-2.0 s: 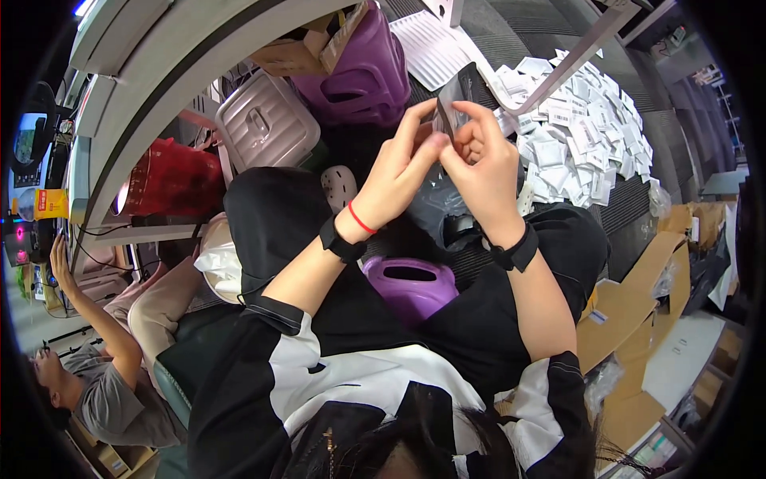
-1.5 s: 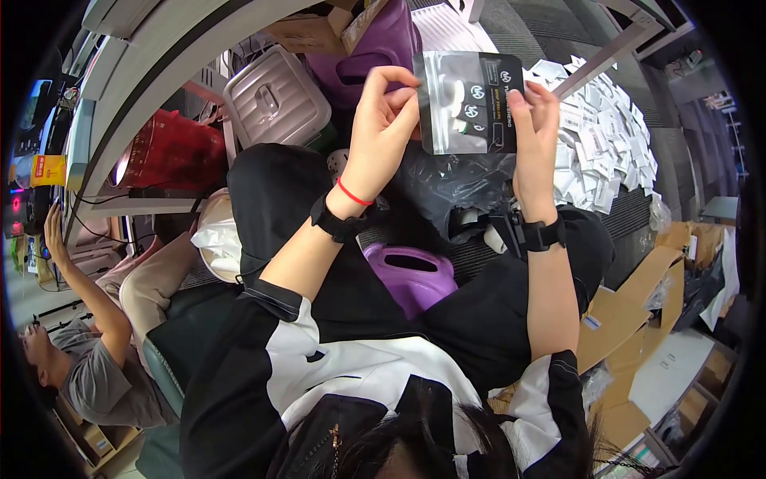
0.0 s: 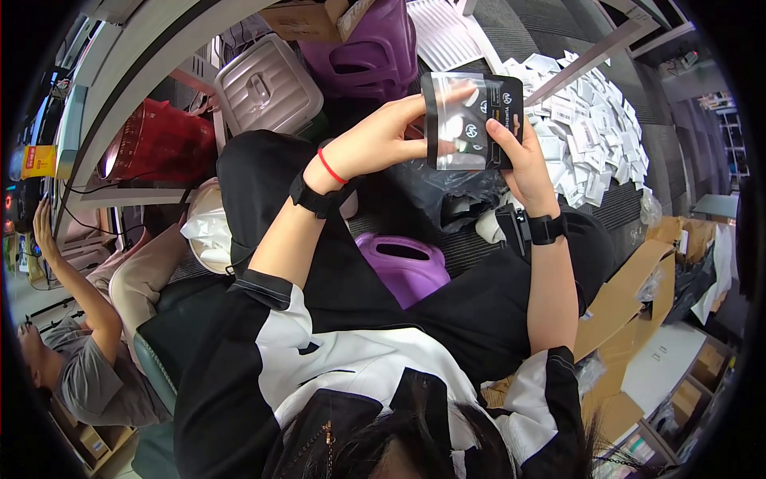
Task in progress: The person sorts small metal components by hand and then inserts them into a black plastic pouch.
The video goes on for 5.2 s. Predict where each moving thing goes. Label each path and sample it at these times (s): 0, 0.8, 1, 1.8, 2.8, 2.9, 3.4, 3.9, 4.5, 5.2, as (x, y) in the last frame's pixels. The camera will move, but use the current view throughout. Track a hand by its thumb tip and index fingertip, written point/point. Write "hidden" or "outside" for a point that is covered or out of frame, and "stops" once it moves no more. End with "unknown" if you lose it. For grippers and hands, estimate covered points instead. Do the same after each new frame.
black plastic pouch with clear window: (472, 121) (483, 119) (485, 113) (441, 97) (446, 99) (445, 96) (440, 98) (453, 102) (460, 105) (464, 105)
left hand: (453, 152)/(471, 90) (464, 133)/(480, 92) (459, 125)/(467, 98) (418, 110)/(422, 83) (424, 120)/(431, 92) (422, 115)/(430, 88) (400, 96)/(408, 73) (412, 102)/(411, 77) (411, 102)/(414, 75) (410, 89)/(414, 84)
right hand: (490, 123)/(486, 108) (502, 122)/(495, 113) (498, 118)/(492, 109) (457, 99)/(451, 93) (464, 100)/(457, 92) (464, 99)/(458, 92) (464, 97)/(453, 99) (475, 103)/(465, 100) (480, 107)/(472, 103) (481, 109)/(473, 107)

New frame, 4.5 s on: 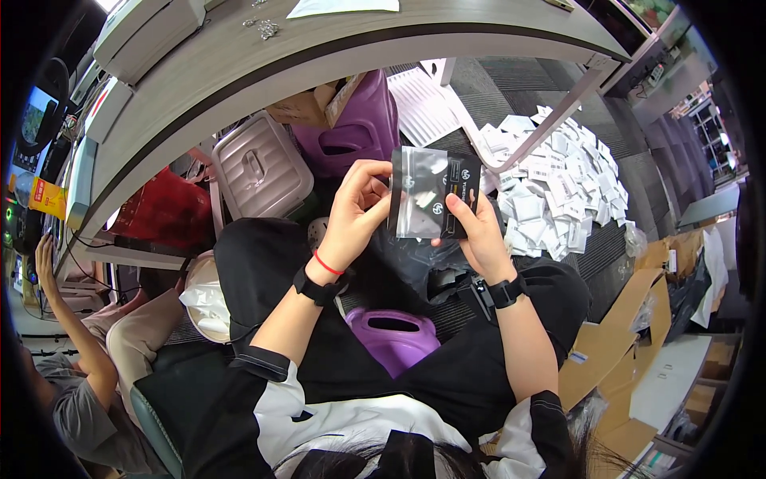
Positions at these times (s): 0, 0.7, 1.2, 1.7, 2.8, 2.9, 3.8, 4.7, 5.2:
black plastic pouch with clear window: (434, 194) (438, 194) (432, 194) (434, 190) (444, 198) (443, 204) (444, 209) (430, 189) (433, 160)
small black pieces with white logo: hidden (376, 184) (367, 187) (357, 191) hidden hidden hidden hidden (328, 170)
left hand: (391, 195)/(394, 169) (390, 185)/(394, 179) (386, 184)/(392, 183) (391, 188)/(393, 174) (401, 213)/(421, 186) (409, 223)/(431, 192) (427, 226)/(431, 203) (405, 191)/(394, 179) (326, 165)/(333, 149)
right hand: (452, 195)/(445, 191) (454, 196)/(447, 193) (450, 193)/(444, 194) (452, 190)/(444, 189) (457, 199)/(452, 196) (457, 203)/(452, 198) (450, 219)/(450, 206) (432, 202)/(436, 190) (437, 172)/(438, 167)

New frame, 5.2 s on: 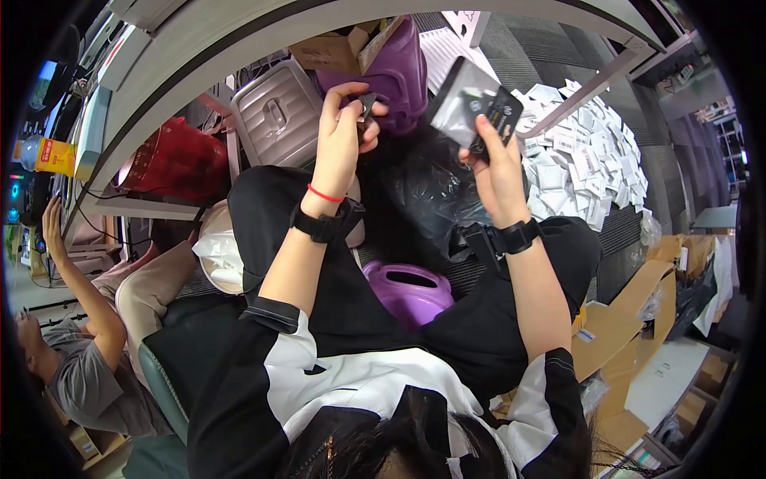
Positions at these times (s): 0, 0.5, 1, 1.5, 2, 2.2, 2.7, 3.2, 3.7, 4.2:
black plastic pouch with clear window: (475, 109) (441, 150) (449, 201) (465, 171) outside outside hidden hidden hidden hidden
small black pieces with white logo: (365, 109) hidden hidden hidden hidden (419, 125) (416, 119) (466, 135) (472, 145) (465, 136)
left hand: (364, 104)/(371, 89) (424, 132)/(414, 141) (445, 161)/(433, 167) (448, 164)/(418, 171) (428, 130)/(441, 125) (432, 137)/(433, 107) (423, 131)/(431, 100) (452, 134)/(469, 127) (470, 137)/(465, 145) (454, 119)/(456, 126)
right hand: (479, 120)/(478, 116) (462, 145)/(459, 135) (459, 172)/(459, 176) (481, 146)/(476, 150) (607, 11)/(602, 3) outside (515, 78)/(506, 71) (473, 150)/(465, 151) (482, 157)/(479, 162) (480, 152)/(481, 159)

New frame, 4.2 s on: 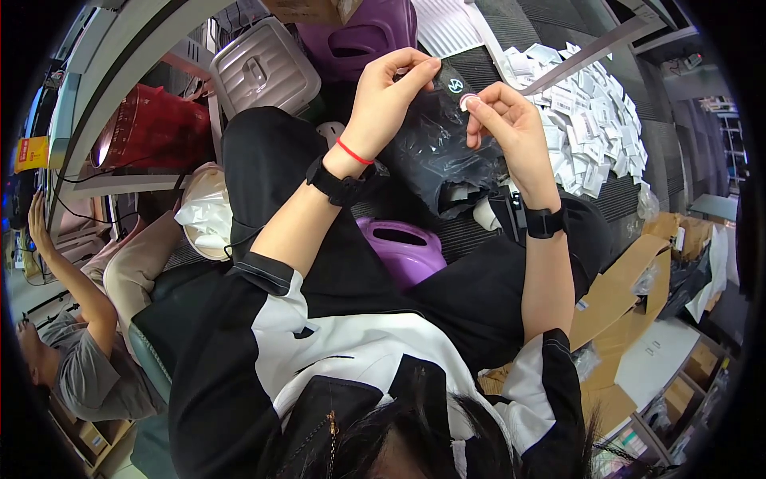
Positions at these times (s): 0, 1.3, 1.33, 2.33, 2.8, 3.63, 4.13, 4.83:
small black pieces with white logo: (452, 84) (377, 35) (383, 32) (438, 57) (408, 49) (449, 64) (456, 98) (446, 82)
left hand: (439, 65)/(442, 73) (378, 35)/(374, 25) (378, 36)/(373, 24) (433, 60)/(431, 34) (398, 40)/(402, 29) (443, 64)/(443, 43) (457, 88)/(460, 92) (447, 92)/(450, 73)
right hand: (470, 102)/(471, 110) outside outside (537, 66)/(492, 84) (414, 131)/(419, 90) (443, 120)/(450, 75) (453, 107)/(450, 107) (474, 86)/(454, 87)

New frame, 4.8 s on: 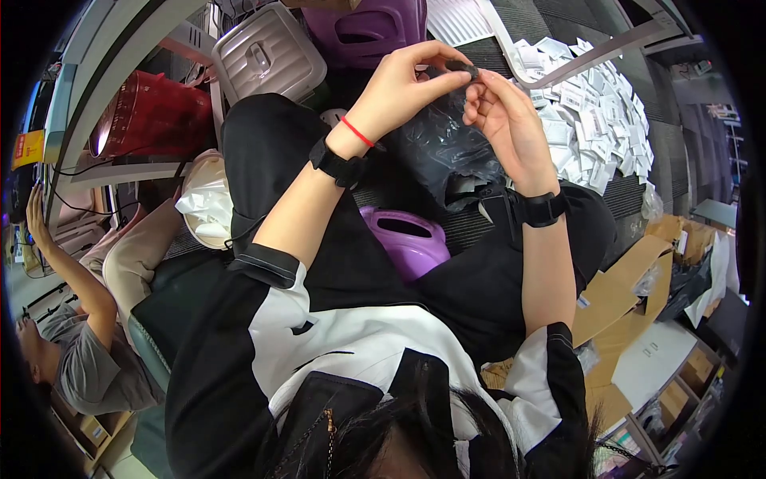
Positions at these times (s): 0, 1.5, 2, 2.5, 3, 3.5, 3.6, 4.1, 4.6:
small black pieces with white logo: (463, 69) (448, 50) (473, 72) (497, 80) (477, 78) (498, 90) (509, 91) (544, 103) (523, 99)
left hand: (464, 80)/(467, 61) (443, 54)/(435, 45) (467, 74)/(466, 70) (482, 93)/(482, 82) (474, 86)/(475, 79) (487, 106)/(482, 93) (487, 103)/(479, 88) (500, 107)/(493, 87) (495, 110)/(500, 96)
right hand: (492, 76)/(471, 76) (478, 82)/(469, 73) (476, 77)/(480, 73) (494, 77)/(500, 69) (479, 82)/(481, 77) (497, 94)/(499, 82) (501, 92)/(502, 80) (545, 95)/(456, 79) (522, 100)/(457, 83)

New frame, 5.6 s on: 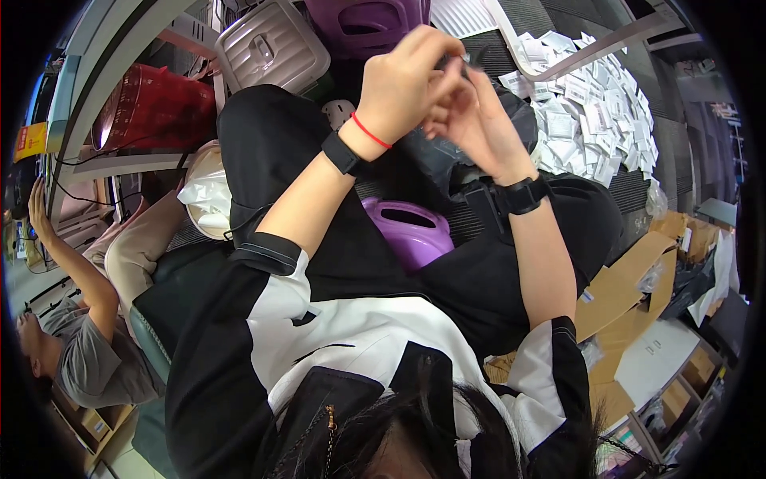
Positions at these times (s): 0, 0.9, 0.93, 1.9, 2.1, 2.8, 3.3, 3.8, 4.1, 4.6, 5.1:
small black pieces with white logo: (461, 62) (481, 64) (483, 65) (497, 78) (503, 75) (496, 75) (498, 82) (519, 76) (516, 72) (499, 83) hidden
left hand: (454, 62)/(455, 51) (478, 82)/(472, 73) (478, 80)/(473, 71) (491, 90)/(477, 84) (483, 82)/(462, 78) (489, 89)/(464, 93) (481, 90)/(474, 91) (497, 94)/(499, 80) (485, 84)/(498, 73) (469, 87)/(482, 81) (486, 91)/(497, 81)
right hand: (476, 64)/(419, 86) (487, 69)/(485, 65) (491, 68)/(487, 65) (499, 77)/(502, 73) (497, 72)/(505, 67) (495, 80)/(484, 61) (498, 85)/(498, 73) (516, 77)/(454, 73) (514, 75)/(438, 72) (503, 82)/(424, 72) (511, 77)/(479, 58)

